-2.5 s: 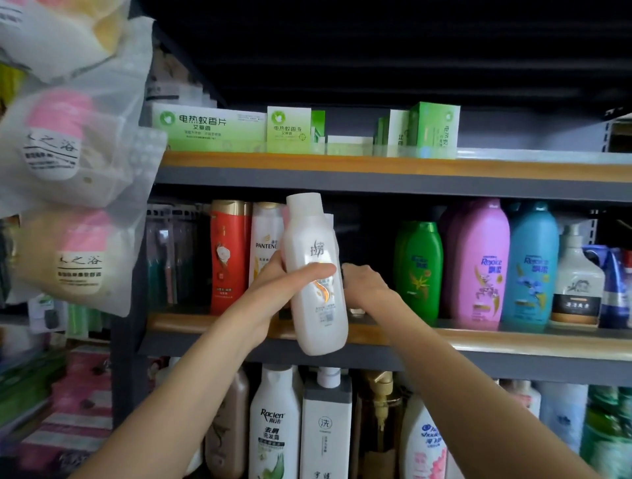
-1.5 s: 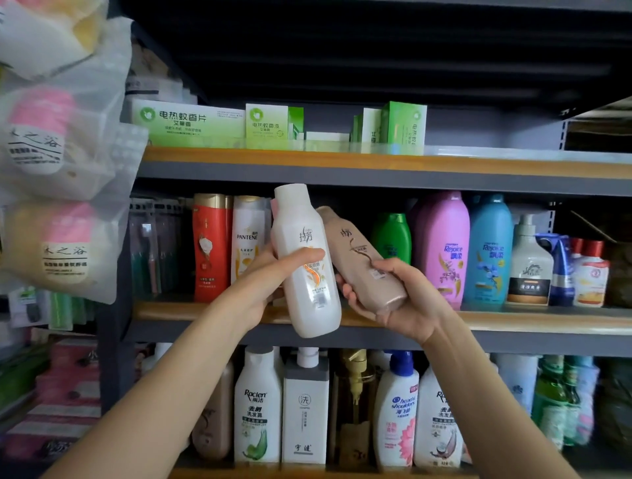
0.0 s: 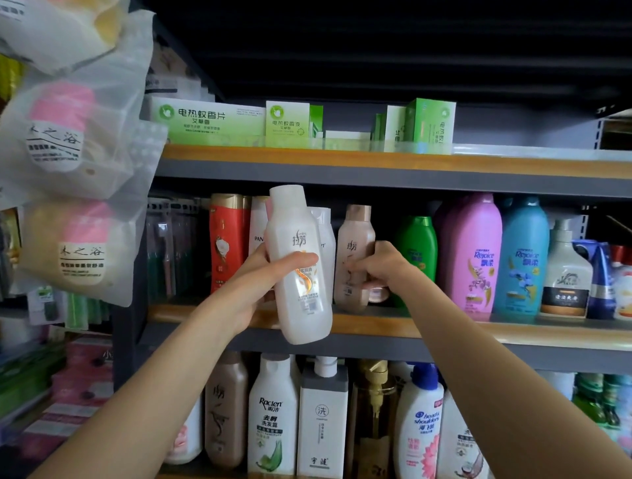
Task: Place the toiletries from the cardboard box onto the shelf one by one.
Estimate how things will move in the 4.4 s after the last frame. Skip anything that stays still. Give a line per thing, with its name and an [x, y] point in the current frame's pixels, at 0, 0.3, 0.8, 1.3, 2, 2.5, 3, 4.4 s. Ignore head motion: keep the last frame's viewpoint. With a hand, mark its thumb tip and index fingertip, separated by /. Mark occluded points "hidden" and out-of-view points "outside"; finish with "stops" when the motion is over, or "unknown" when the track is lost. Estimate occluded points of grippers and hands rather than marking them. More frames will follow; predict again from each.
white shampoo bottle with orange swirl: [299, 267] [304, 266] [313, 270] [314, 273] [312, 276] [324, 277] [324, 272] [336, 270]
pale pink shampoo bottle: [378, 294] [378, 294] [378, 294] [378, 294] [371, 290] [366, 286] [402, 301] [401, 281]
left hand: [315, 256]/[309, 239] [320, 258]/[313, 240] [331, 261]/[322, 241] [332, 263]/[323, 246] [330, 268]/[323, 249] [352, 277]/[335, 252] [348, 267]/[335, 250] [355, 261]/[344, 253]
right hand: [343, 269]/[355, 263] [348, 276]/[357, 265] [366, 294]/[368, 289] [375, 278]/[377, 285] [359, 292]/[372, 275] [358, 287]/[379, 273] [363, 284]/[390, 279] [393, 265]/[378, 279]

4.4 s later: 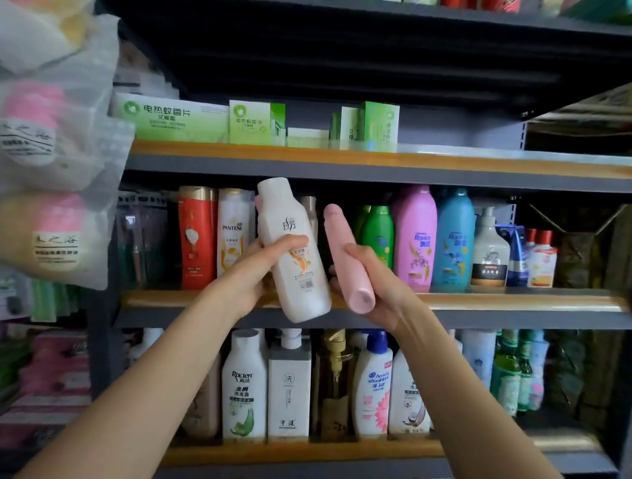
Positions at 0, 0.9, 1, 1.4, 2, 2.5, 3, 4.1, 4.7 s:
white shampoo bottle with orange swirl: [293, 252] [267, 251] [267, 251] [268, 254] [268, 255] [269, 252] [275, 252] [321, 229] [324, 244]
pale pink shampoo bottle: [348, 259] [319, 237] [319, 244] [317, 245] [316, 244] [318, 244] [316, 242] hidden hidden
left hand: [308, 243]/[302, 238] [288, 245]/[276, 234] [285, 246]/[274, 233] [287, 250]/[277, 235] [283, 248]/[278, 236] [286, 249]/[283, 232] [292, 249]/[288, 232] [338, 247]/[320, 195] [334, 259]/[326, 231]
right hand: [340, 246]/[329, 258] [307, 252]/[318, 232] [306, 256]/[319, 241] [304, 255]/[323, 246] [309, 249]/[328, 240] [319, 256]/[335, 241] [318, 260]/[334, 245] [308, 261]/[321, 206] [314, 274]/[323, 241]

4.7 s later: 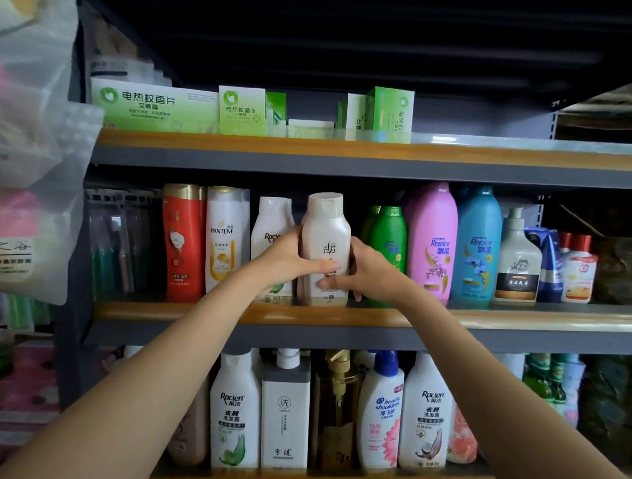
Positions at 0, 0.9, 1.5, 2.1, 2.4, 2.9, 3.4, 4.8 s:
left hand: [337, 268]/[329, 235] [328, 259]/[314, 267] [292, 271]/[294, 269] [288, 263]/[283, 252] [309, 286]/[297, 279] [315, 286]/[302, 279] [317, 283]/[297, 257] [268, 261]/[264, 249]
right hand: [315, 285]/[326, 245] [316, 273]/[332, 268] [318, 292]/[330, 281] [318, 293]/[329, 280] [320, 297]/[330, 284] [326, 298]/[335, 284] [318, 289]/[341, 283] [328, 260]/[348, 252]

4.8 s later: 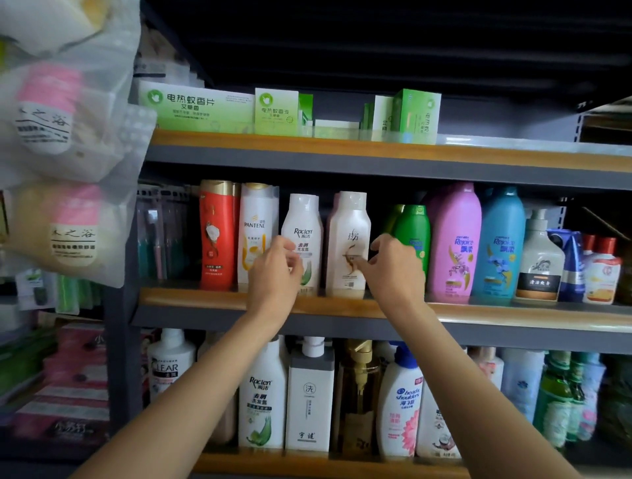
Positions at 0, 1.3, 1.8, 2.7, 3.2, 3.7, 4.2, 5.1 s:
left hand: [298, 255]/[293, 244] [279, 263]/[275, 241] [222, 244]/[210, 223] [233, 254]/[198, 249] [230, 257]/[197, 250] [222, 266]/[207, 241] [294, 277]/[305, 250] [295, 305]/[304, 282]
right hand: [354, 255]/[373, 249] [317, 253]/[316, 232] [250, 208]/[248, 172] [237, 252]/[271, 238] [234, 254]/[275, 235] [239, 259]/[263, 231] [334, 279]/[378, 254] [320, 275]/[360, 265]

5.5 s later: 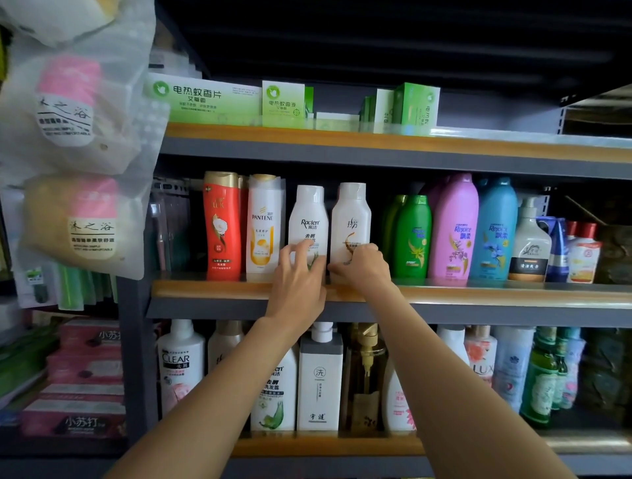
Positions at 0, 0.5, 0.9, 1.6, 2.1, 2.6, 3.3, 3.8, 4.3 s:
white shampoo bottle with orange swirl: [350, 233] [356, 232] [374, 226] stops
bright green shampoo bottle: [412, 240] [412, 240] [409, 242] [399, 237] [392, 235] [393, 236] [383, 239] stops
olive green shampoo bottle: [391, 227] [391, 227] hidden hidden hidden hidden [406, 258] [401, 256] [404, 236]
left hand: [310, 288]/[316, 268] [332, 274]/[331, 249] [383, 274]/[385, 240] [358, 277]/[368, 254] [375, 276]/[384, 252] [386, 270]/[386, 245] [395, 243]/[372, 238] stops
right hand: [326, 265]/[361, 254] [340, 259]/[369, 255] [423, 210]/[428, 185] [383, 242]/[416, 231] [391, 254]/[413, 255] [381, 250]/[409, 251] [413, 229]/[405, 183] [408, 214]/[411, 189] [398, 220]/[413, 204]

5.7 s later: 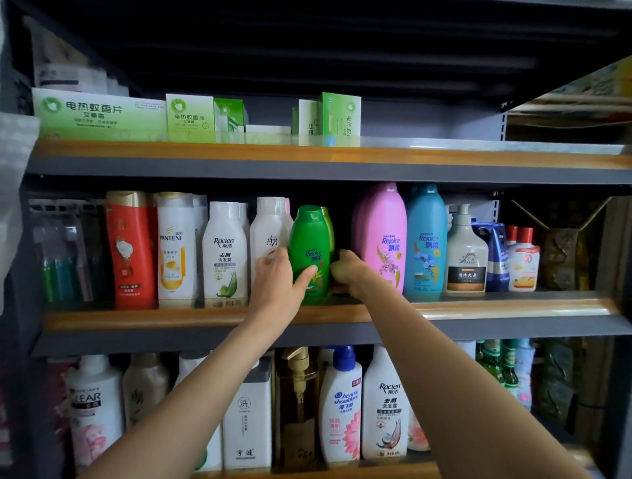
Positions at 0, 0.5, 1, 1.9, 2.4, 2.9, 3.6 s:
bright green shampoo bottle: [309, 255] [323, 252] [322, 254] [315, 252] stops
olive green shampoo bottle: [329, 242] [307, 226] hidden hidden hidden hidden hidden
left hand: [313, 261]/[292, 258] [319, 260]/[298, 246] [310, 281]/[305, 272] [264, 286]/[287, 242] [267, 296]/[285, 249] [272, 303]/[284, 251] [269, 303]/[284, 263]
right hand: [317, 270]/[321, 264] [324, 283]/[330, 270] [336, 277]/[343, 260] [312, 278]/[315, 223] [307, 272]/[338, 224] [309, 272]/[342, 228] [308, 263]/[343, 225]

